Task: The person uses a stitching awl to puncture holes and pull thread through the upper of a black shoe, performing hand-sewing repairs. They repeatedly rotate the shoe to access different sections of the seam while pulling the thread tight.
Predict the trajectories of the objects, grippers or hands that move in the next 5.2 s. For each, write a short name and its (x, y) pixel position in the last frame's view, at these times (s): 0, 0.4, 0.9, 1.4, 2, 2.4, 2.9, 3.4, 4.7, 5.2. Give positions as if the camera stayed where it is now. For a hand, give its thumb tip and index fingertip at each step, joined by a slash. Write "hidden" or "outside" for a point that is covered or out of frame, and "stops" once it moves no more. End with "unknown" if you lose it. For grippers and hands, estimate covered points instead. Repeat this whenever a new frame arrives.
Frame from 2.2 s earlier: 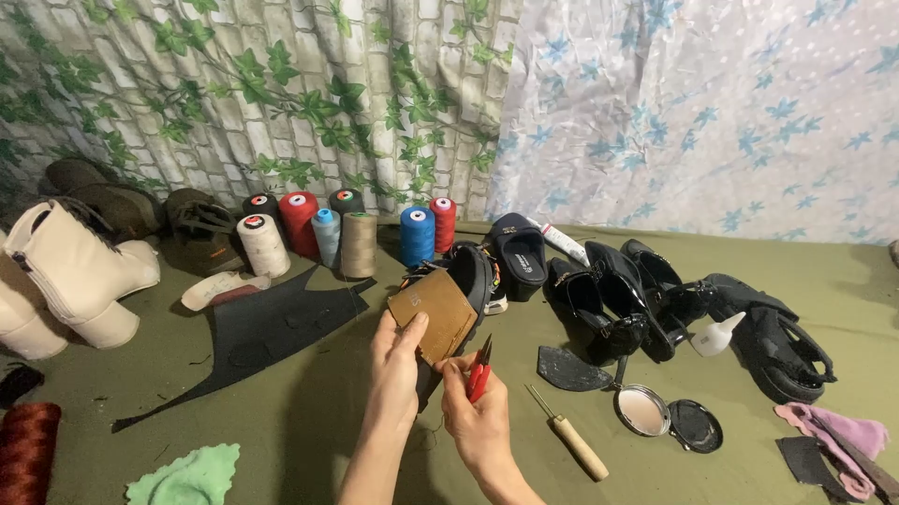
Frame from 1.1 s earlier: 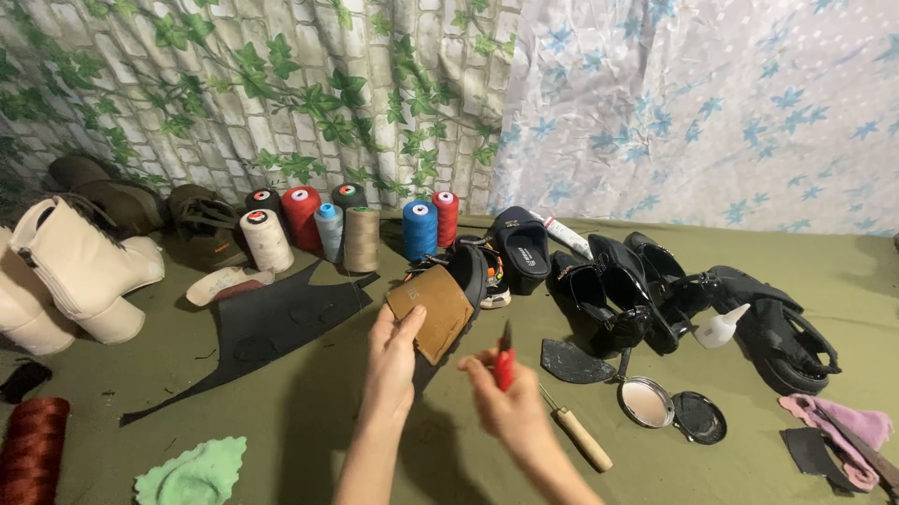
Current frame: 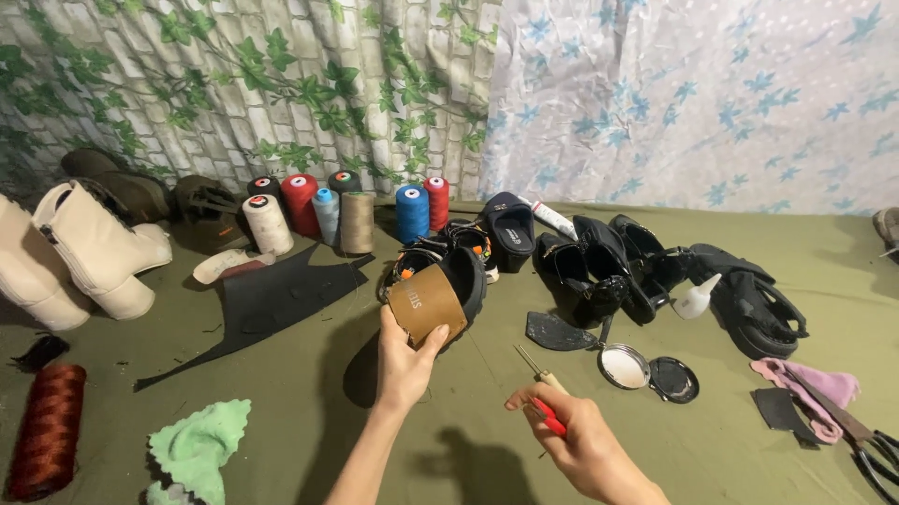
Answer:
black slide sandal with tan strap: (427, 311) (406, 317) (416, 320) (420, 331) (426, 343) (428, 342) (416, 313) (415, 316) (433, 358) (431, 356)
red thread snips: (548, 414) (668, 373) (672, 424) stops
wooden-handled stitching awl: (548, 380) (548, 380) (548, 380) (568, 386) (494, 352) (498, 365) (551, 367) (496, 383) (531, 373) (493, 305)
left hand: (444, 324)/(418, 305) (427, 317)/(378, 294) (418, 321)/(404, 299) (418, 324)/(376, 312) (426, 333)/(413, 322) (427, 332)/(414, 319) (418, 312)/(407, 296) (412, 335)/(399, 327) (431, 344)/(435, 326) (428, 336)/(432, 328)
right hand: (537, 416)/(509, 413) (654, 392)/(648, 383) (580, 409)/(591, 383) (581, 403)/(586, 416) (509, 378)/(499, 354) (481, 379)/(473, 375) (525, 375)/(551, 412) (457, 381)/(439, 372) (527, 390)/(525, 379) (475, 324)/(479, 313)

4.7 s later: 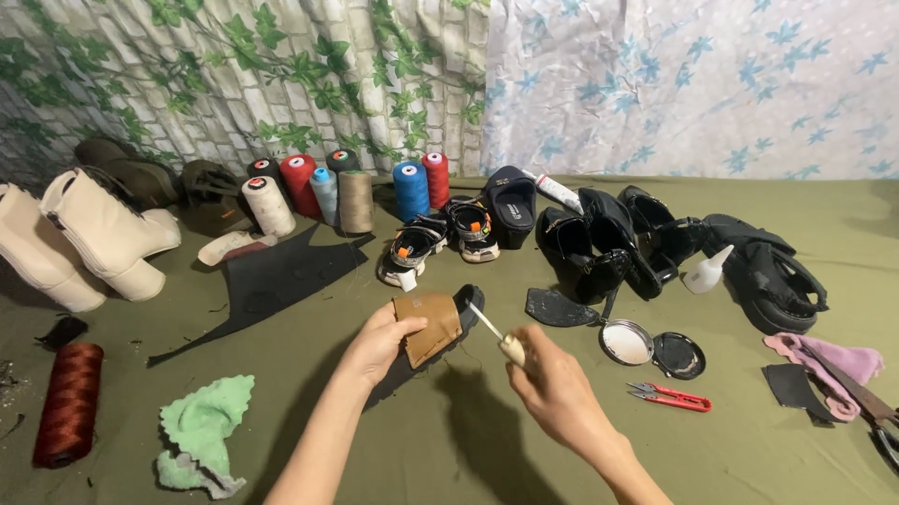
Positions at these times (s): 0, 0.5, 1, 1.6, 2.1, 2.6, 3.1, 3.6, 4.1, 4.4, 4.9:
black slide sandal with tan strap: (426, 334) (423, 332) (419, 334) (427, 338) (437, 348) (441, 351) (439, 349) (432, 344) (407, 319) (405, 320) (405, 330)
wooden-handled stitching awl: (511, 348) (481, 282) (465, 280) (469, 280) (468, 281) (459, 276) (460, 275) (455, 274) (510, 318) (510, 364) (501, 356)
left hand: (422, 321)/(428, 302) (422, 313)/(427, 305) (410, 340)/(432, 328) (431, 335)/(450, 312) (443, 343)/(455, 331) (431, 360)/(439, 352) (426, 360)/(441, 350) (421, 362)/(420, 357) (414, 306)/(407, 319) (407, 305)/(382, 331) (406, 317)/(387, 334)
right hand: (514, 365)/(512, 354) (465, 300)/(470, 289) (440, 307)/(446, 290) (444, 301)/(451, 292) (446, 306)/(451, 298) (439, 300)/(446, 292) (442, 300)/(448, 292) (436, 299)/(445, 291) (497, 327)/(488, 326) (498, 373)/(507, 378) (483, 365)/(488, 366)

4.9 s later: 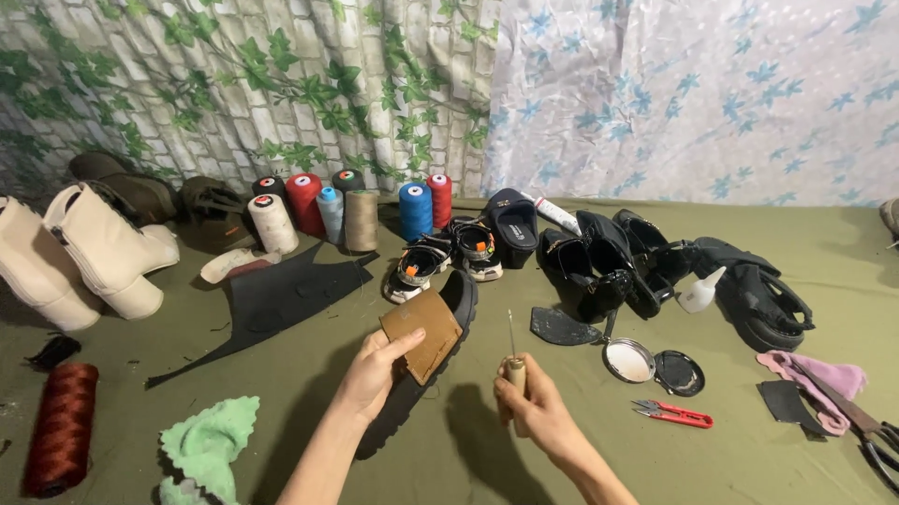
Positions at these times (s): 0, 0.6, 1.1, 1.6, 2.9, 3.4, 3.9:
black slide sandal with tan strap: (423, 348) (436, 364) (449, 365) stops
wooden-handled stitching awl: (515, 373) (571, 304) (559, 278) (568, 277) (553, 288) (553, 291) (546, 297)
left hand: (423, 335)/(405, 351) (445, 355)/(454, 337) (459, 354)/(464, 343) (459, 348)/(462, 338) (460, 345)/(463, 337) (457, 347)/(461, 340) (461, 340)/(466, 333)
right hand: (498, 382)/(502, 383) (547, 316)/(546, 299) (551, 293)/(545, 280) (550, 289)/(548, 272) (530, 298)/(528, 287) (529, 298)/(525, 288) (523, 313)/(517, 297)

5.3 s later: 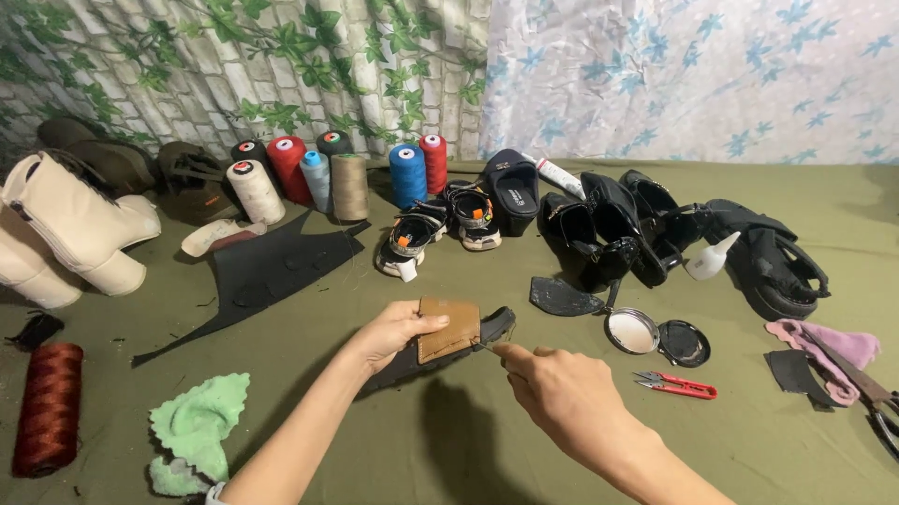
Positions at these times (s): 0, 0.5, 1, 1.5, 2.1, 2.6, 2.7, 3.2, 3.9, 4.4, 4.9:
black slide sandal with tan strap: (442, 337) (441, 336) (442, 329) (443, 326) (441, 324) (452, 338) (442, 309) (437, 289) (430, 282) (306, 259) (422, 300)
wooden-handled stitching awl: (506, 356) (486, 353) (465, 338) hidden hidden (502, 380) (501, 369) (488, 340) (494, 345) (573, 367) (522, 352)
left hand: (448, 322)/(455, 312) (448, 320)/(454, 314) (446, 310)/(447, 310) (449, 310)/(456, 306) (446, 305)/(456, 305) (473, 362)/(451, 332) (465, 335)/(436, 308) (461, 316)/(429, 300) (460, 307)/(428, 299) (341, 274)/(300, 263) (432, 303)/(408, 275)
right hand: (519, 370)/(499, 352) (529, 380)/(491, 345) (513, 363)/(494, 359) (502, 334)/(492, 345) (500, 346)/(487, 346) (503, 391)/(492, 381) (504, 365)/(484, 356) (496, 369)/(490, 331) (496, 368)/(494, 330) (587, 365)/(554, 345) (505, 360)/(509, 341)

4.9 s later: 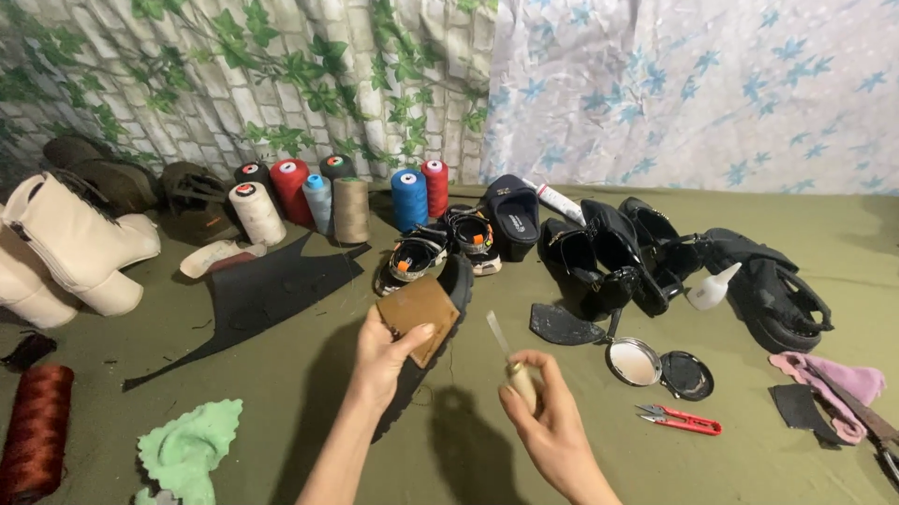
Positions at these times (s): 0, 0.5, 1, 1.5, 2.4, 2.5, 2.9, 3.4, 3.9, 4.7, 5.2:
black slide sandal with tan strap: (420, 325) (433, 326) (447, 332) (449, 332) (451, 319) (451, 317) (457, 327) (466, 348) (473, 367) (466, 411) (464, 431)
wooden-handled stitching awl: (521, 382) (496, 351) (514, 358) (568, 358) (504, 418) (507, 426) (517, 400) (523, 372) (532, 371) (518, 390) hidden
left hand: (430, 328)/(407, 299) (447, 326)/(422, 303) (457, 328)/(436, 304) (459, 328)/(448, 306) (425, 318)/(433, 314) (417, 321)/(428, 313) (424, 337)/(453, 334) (459, 351)/(474, 349) (453, 342)/(461, 314) (436, 355)/(432, 372) (442, 370)/(436, 387)
right hand: (504, 389)/(508, 369) (472, 351)/(476, 364) (490, 362)/(504, 371) (547, 362)/(558, 372) (481, 430)/(475, 421) (487, 435)/(479, 428) (499, 403)/(492, 375) (510, 374)/(502, 365) (518, 370)/(510, 367) (537, 403)/(544, 413) (532, 413)/(525, 429)

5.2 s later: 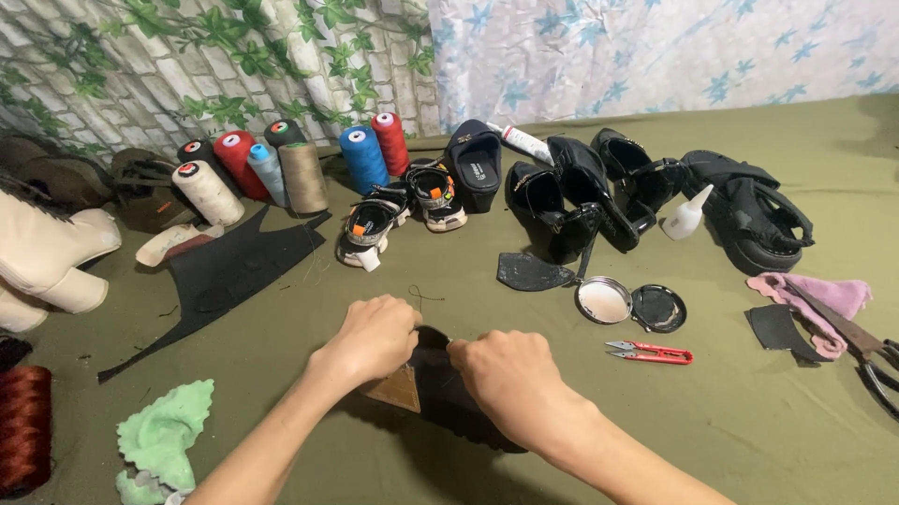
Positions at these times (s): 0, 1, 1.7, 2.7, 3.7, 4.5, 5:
left hand: (399, 329)/(394, 346) (396, 331)/(382, 348) (393, 334)/(375, 341) (402, 339)/(381, 347) (417, 346)/(389, 359) (398, 364)/(382, 369) (409, 353)/(383, 373)
right hand: (490, 362)/(483, 378) (478, 357)/(459, 358) (489, 385)/(461, 371) (477, 368)/(469, 374) (476, 371)/(462, 380) (460, 372)/(451, 375) (454, 359)/(463, 367)

